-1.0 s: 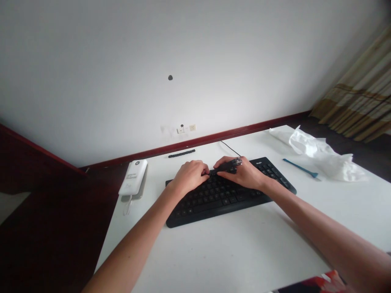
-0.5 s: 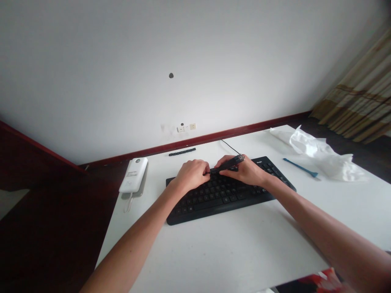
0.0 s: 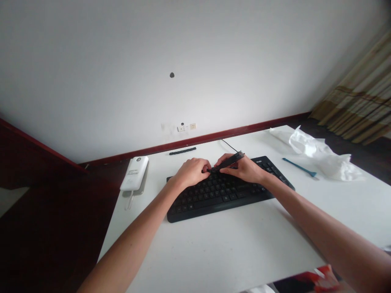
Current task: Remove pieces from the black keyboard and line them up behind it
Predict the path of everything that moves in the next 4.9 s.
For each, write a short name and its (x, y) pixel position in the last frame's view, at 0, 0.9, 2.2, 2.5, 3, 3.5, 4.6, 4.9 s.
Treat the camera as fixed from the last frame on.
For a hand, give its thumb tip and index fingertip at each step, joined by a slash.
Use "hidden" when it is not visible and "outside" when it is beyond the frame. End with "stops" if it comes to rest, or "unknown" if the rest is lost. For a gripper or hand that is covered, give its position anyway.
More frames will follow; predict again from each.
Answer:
black folding multi-tool: (231, 160) (224, 154) (222, 158) (222, 154) (222, 152) (232, 146) (187, 141) (163, 143)
left hand: (208, 173)/(211, 171) (209, 174)/(210, 172) (207, 174)/(210, 173) (207, 174)/(209, 173) (208, 174)/(209, 173) (213, 171)/(211, 163) (187, 142)/(192, 144) (162, 141)/(168, 145)
right hand: (221, 170)/(218, 166) (215, 167)/(214, 163) (215, 172)/(212, 168) (212, 169)/(212, 166) (212, 167)/(213, 163) (217, 160)/(218, 154) (215, 167)/(211, 167) (210, 173)/(207, 175)

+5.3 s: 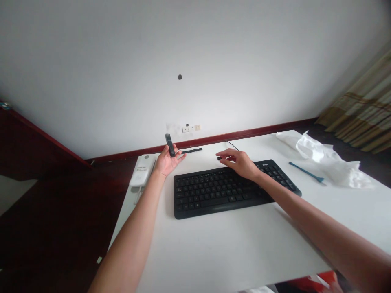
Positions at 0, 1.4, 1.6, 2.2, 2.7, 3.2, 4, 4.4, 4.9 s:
small black keycap: (219, 159) (205, 148) stops
right hand: (221, 160)/(216, 156) (209, 148)/(205, 146) stops

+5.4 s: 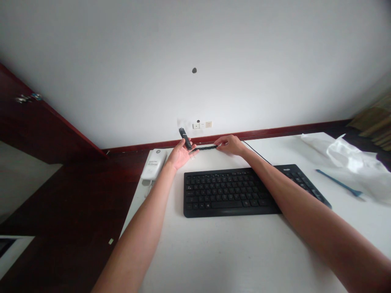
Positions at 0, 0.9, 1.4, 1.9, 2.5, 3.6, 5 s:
black folding multi-tool: (185, 138) (186, 140) (187, 138) (221, 130) (270, 155) (260, 162) (252, 158)
left hand: (185, 139)/(189, 140) (185, 139)/(189, 140) (187, 138)/(191, 140) (225, 138)/(223, 136) (240, 176)/(239, 176) (234, 174)/(234, 174) (234, 174)/(235, 172)
right hand: (219, 148)/(215, 144) (219, 147)/(216, 144) (217, 145)/(216, 142) (217, 151)/(216, 152) (251, 164)/(247, 161) (246, 171)/(241, 169) (238, 171)/(237, 169)

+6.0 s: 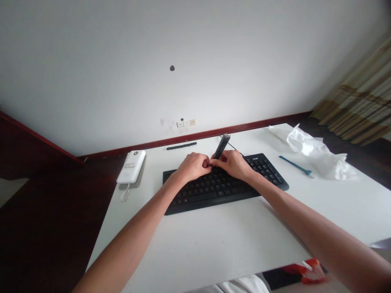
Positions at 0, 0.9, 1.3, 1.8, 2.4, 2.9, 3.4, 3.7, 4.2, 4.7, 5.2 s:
black folding multi-tool: (221, 147) (228, 144) (227, 144) (227, 144) (227, 144) (227, 145) (227, 144) (228, 144) (243, 140) (238, 146) (232, 152)
small black keycap: hidden (202, 150) (202, 144) (199, 142) stops
left hand: (209, 168)/(208, 169) (203, 152)/(202, 151) (203, 144)/(202, 145) (199, 142)/(199, 143) (199, 144)/(200, 141) (200, 144)/(199, 141) (200, 143)/(198, 143) (199, 143)/(198, 141) (215, 160)/(214, 160) (215, 166)/(215, 167) (214, 167)/(214, 167)
right hand: (210, 160)/(212, 161) (215, 156)/(216, 156) (215, 157)/(216, 157) (215, 157)/(215, 158) (215, 156)/(216, 157) (215, 156)/(216, 157) (215, 157)/(215, 157) (215, 156)/(216, 157) (226, 149)/(224, 146) (224, 158)/(221, 155) (222, 164)/(217, 162)

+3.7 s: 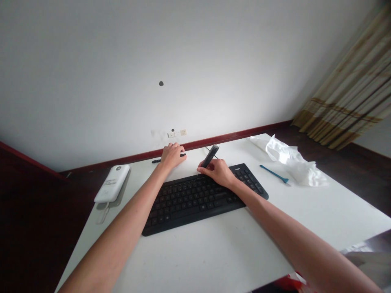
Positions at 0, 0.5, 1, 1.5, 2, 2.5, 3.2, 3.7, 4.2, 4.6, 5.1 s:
black folding multi-tool: (210, 156) (223, 152) (218, 158) (213, 164) (214, 168) (213, 169) (209, 160) (209, 158) (211, 158) (217, 159) (221, 166)
left hand: (185, 155)/(184, 153) (198, 173)/(198, 173) (198, 179)/(199, 179) (198, 179)/(198, 179) (198, 180)/(198, 180) (198, 180)/(198, 179) (198, 180)/(199, 178) (197, 180)/(199, 179) (197, 180)/(198, 178) (201, 180)/(200, 177) (204, 178)/(203, 177)
right hand: (198, 169)/(200, 169) (207, 162)/(207, 159) (206, 171)/(203, 168) (204, 176)/(199, 174) (203, 179)/(200, 176) (203, 180)/(200, 176) (200, 174)/(200, 173) (198, 173)/(200, 173) (202, 172)/(202, 171) (208, 173)/(205, 171) (210, 177)/(207, 174)

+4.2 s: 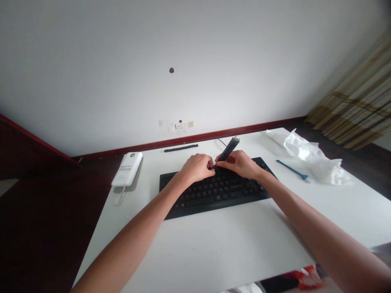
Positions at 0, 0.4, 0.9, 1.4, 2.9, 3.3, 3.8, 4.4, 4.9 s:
black folding multi-tool: (229, 150) (234, 150) (240, 158) (240, 164) (231, 151) (227, 149) (236, 145) (248, 149) (243, 153)
left hand: (212, 171)/(212, 169) (216, 171)/(214, 168) (219, 170)/(217, 169) (218, 169)/(217, 168) (217, 169)/(216, 169) (217, 168)/(214, 170) (217, 169)/(216, 169) (223, 169)/(221, 168) (222, 168)/(220, 168)
right hand: (218, 163)/(216, 162) (225, 164)/(221, 162) (228, 168)/(223, 165) (229, 171)/(222, 169) (220, 166)/(220, 163) (217, 164)/(221, 164) (225, 160)/(224, 158) (235, 162)/(231, 158) (232, 167)/(226, 164)

